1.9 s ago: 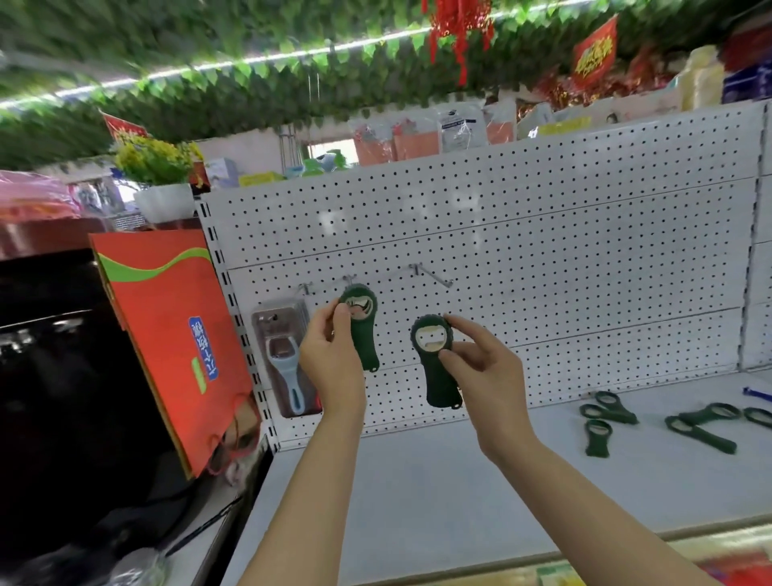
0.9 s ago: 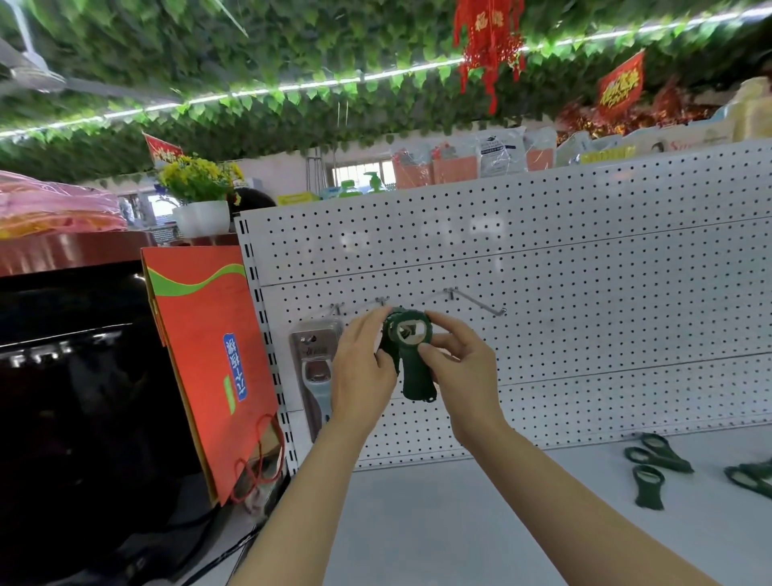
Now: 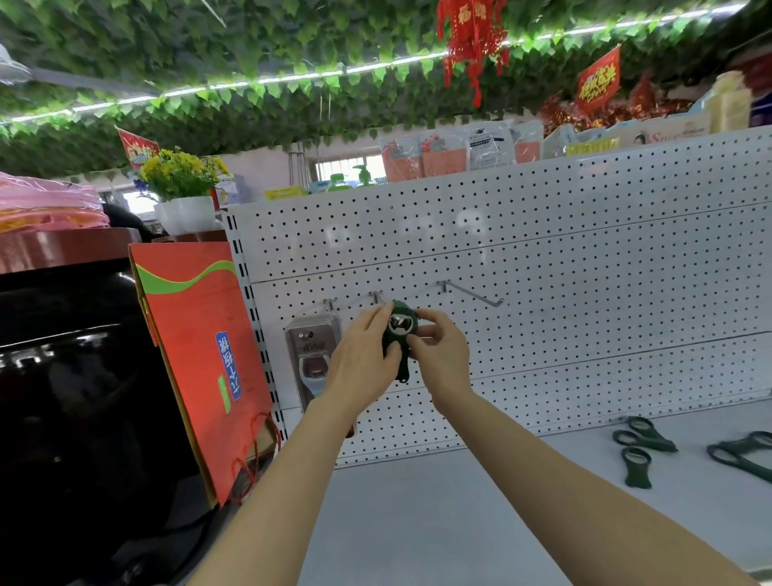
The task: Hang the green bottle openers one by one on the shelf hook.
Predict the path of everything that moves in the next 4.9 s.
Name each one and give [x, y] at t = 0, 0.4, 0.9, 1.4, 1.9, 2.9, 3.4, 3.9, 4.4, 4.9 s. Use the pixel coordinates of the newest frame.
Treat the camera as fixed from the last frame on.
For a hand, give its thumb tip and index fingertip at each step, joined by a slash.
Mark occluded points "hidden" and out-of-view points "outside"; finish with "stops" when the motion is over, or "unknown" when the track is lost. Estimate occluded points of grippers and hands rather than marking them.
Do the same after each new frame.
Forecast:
green bottle opener: [739, 462] [739, 462] [739, 462] [739, 462] [739, 462] [719, 454] [732, 437] [700, 403] [563, 394] [450, 360]
green bottle opener: outside outside outside outside outside outside outside [753, 409] [601, 400] [498, 377]
left hand: [391, 335]/[388, 295] [399, 344]/[378, 304] [555, 394]/[555, 351] [740, 440]/[728, 407] [757, 454]/[735, 444] [707, 452]/[703, 435] [712, 442]/[701, 404] [677, 406]/[662, 363] [548, 391]/[535, 353] [435, 366]/[425, 321]
right hand: [411, 335]/[411, 311] [442, 342]/[444, 316] [599, 386]/[598, 356] outside outside outside outside [762, 407]/[746, 363] [605, 398]/[607, 353] [505, 377]/[502, 328]

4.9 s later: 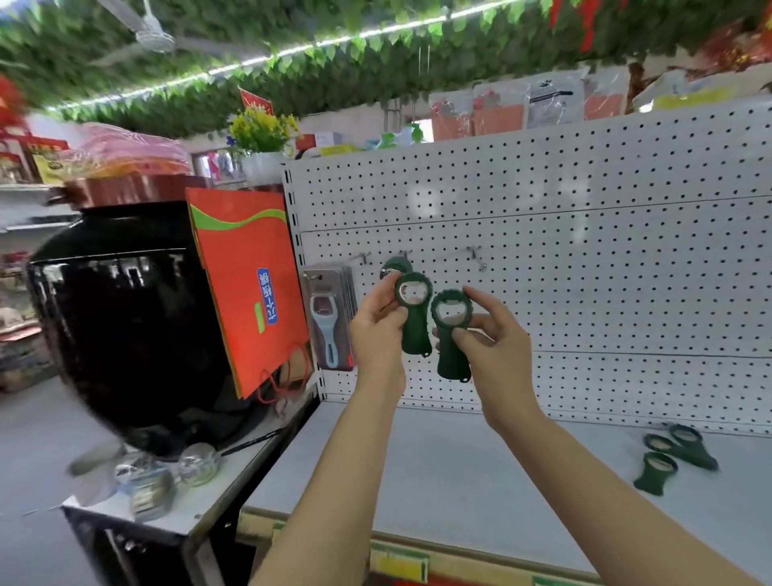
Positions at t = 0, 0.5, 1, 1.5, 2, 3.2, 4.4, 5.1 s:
green bottle opener: [415, 313] [388, 291] [388, 290] [369, 293] hidden hidden hidden hidden
green bottle opener: [452, 335] [421, 316] [404, 307] [384, 294] stops
green bottle opener: [655, 472] [655, 472] [655, 472] [655, 472] [655, 472] [655, 472] [653, 466] [644, 459]
left hand: [405, 317]/[402, 276] [382, 296]/[382, 259] [379, 293]/[388, 258] [353, 302]/[379, 253] [390, 288]/[390, 258] [569, 414]/[567, 382] [658, 466]/[651, 463] [650, 455]/[659, 439]
right hand: [457, 335]/[461, 289] [424, 314]/[425, 273] [406, 307]/[408, 267] [387, 291]/[389, 258] [392, 294]/[396, 264] [703, 438]/[709, 405] outside outside

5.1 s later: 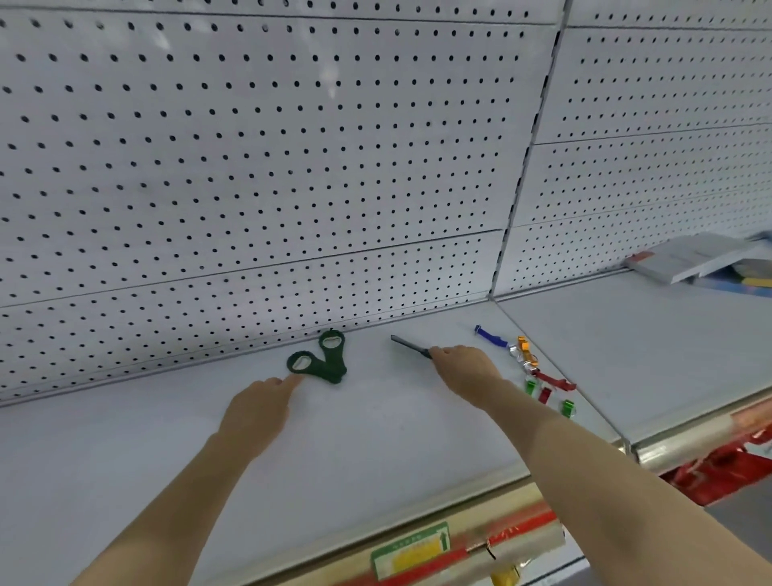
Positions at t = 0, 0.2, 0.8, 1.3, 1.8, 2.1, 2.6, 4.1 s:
green bottle opener: [282, 390] [278, 389] [187, 399] outside outside hidden hidden hidden
green bottle opener: [414, 347] [405, 354] [297, 372] [37, 460] outside hidden hidden outside
left hand: [280, 389]/[299, 362] [269, 384]/[281, 369] [189, 369]/[190, 349] outside outside unknown
right hand: [442, 360]/[436, 352] [433, 351]/[427, 352] [336, 366]/[320, 349] [110, 436]/[81, 403] outside unknown

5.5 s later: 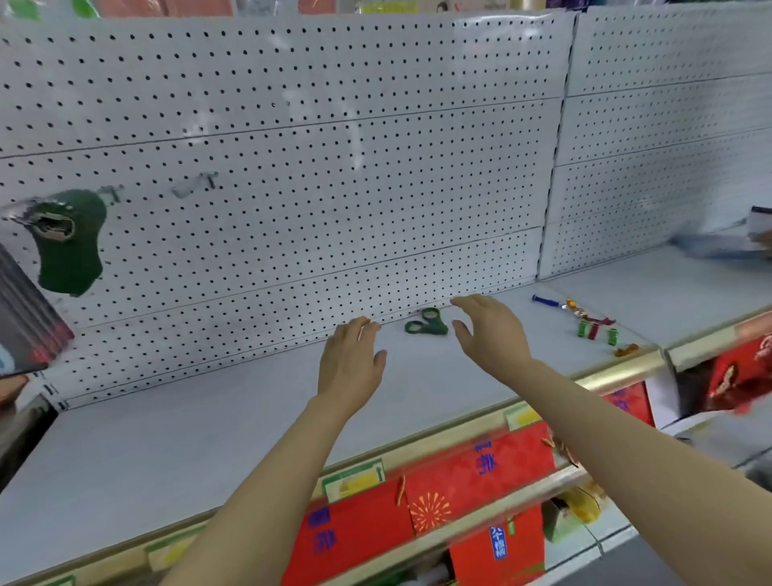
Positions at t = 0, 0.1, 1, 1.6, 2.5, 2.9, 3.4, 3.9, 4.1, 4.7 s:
green bottle opener: [423, 327] [423, 327] [410, 325] [391, 342] [356, 313] [299, 316] [133, 302] [44, 250] [52, 250] [48, 240]
green bottle opener: [434, 319] [434, 319] [434, 319] [424, 315] [400, 305] [347, 313] [172, 306] [40, 290] [57, 280] [6, 265]
left hand: [380, 347]/[375, 323] [390, 341]/[384, 319] [436, 327]/[425, 330] [381, 344]/[388, 325] [349, 303]/[349, 278] [289, 315]/[282, 272] [113, 309]/[87, 250] [18, 249]/outside [32, 249]/[3, 188] [21, 260]/[13, 187]
right hand: [458, 321]/[455, 300] [469, 318]/[466, 298] [466, 309]/[459, 303] [439, 324]/[428, 307] [409, 309]/[399, 278] [360, 316]/[350, 272] [203, 309]/[183, 251] [93, 287]/[59, 222] [109, 282]/[75, 215] [59, 266]/[31, 202]

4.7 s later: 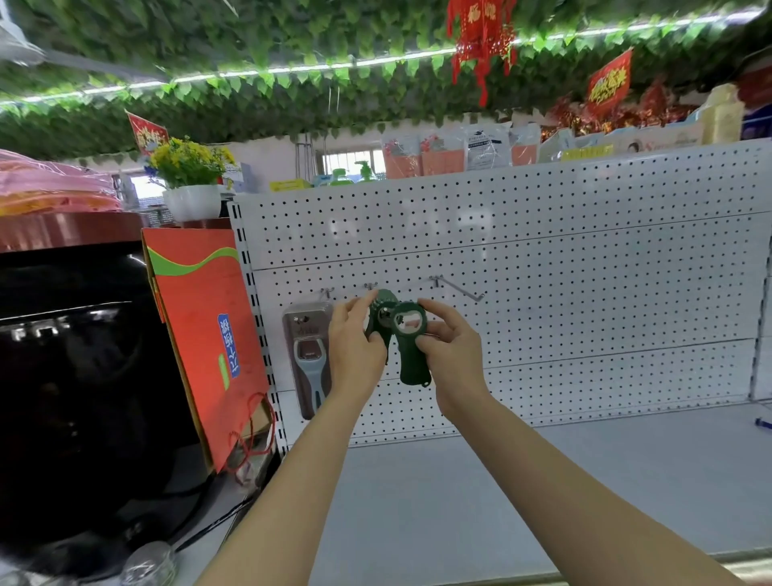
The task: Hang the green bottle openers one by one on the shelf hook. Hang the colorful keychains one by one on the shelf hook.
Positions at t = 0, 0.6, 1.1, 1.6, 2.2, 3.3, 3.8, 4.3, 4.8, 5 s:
green bottle opener: [411, 343] [394, 336] [387, 328] stops
left hand: [368, 337]/[378, 289] [380, 331]/[385, 300] [386, 328]/[383, 295] [398, 339]/[383, 301] [508, 397]/[503, 356] outside outside outside outside outside
right hand: [418, 345]/[415, 303] [395, 338]/[399, 303] [413, 326]/[409, 301] [429, 331]/[430, 305] [553, 384]/[554, 354] outside outside outside outside outside

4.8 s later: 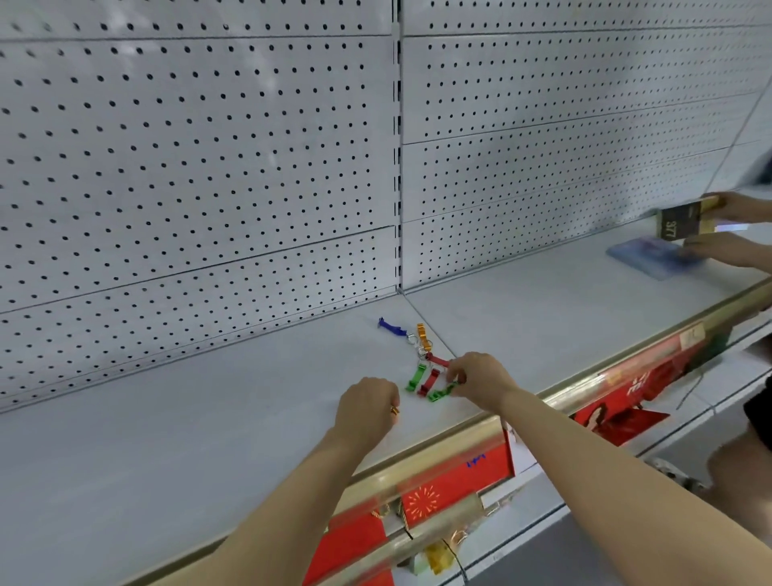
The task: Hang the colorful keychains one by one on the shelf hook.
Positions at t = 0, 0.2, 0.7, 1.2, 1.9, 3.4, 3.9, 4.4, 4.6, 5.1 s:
orange keychain: [394, 411] [390, 411] [347, 408] [201, 418] outside outside outside outside hidden hidden
green keychain: [440, 393] [437, 397] [373, 387] [269, 384] outside outside outside outside outside outside
left hand: [389, 405]/[394, 399] [383, 404]/[389, 394] [329, 388]/[345, 385] [197, 386]/[204, 378] outside outside outside outside outside outside
right hand: [450, 389]/[449, 380] [452, 392]/[455, 386] [389, 381]/[392, 382] [255, 368]/[270, 368] outside unknown

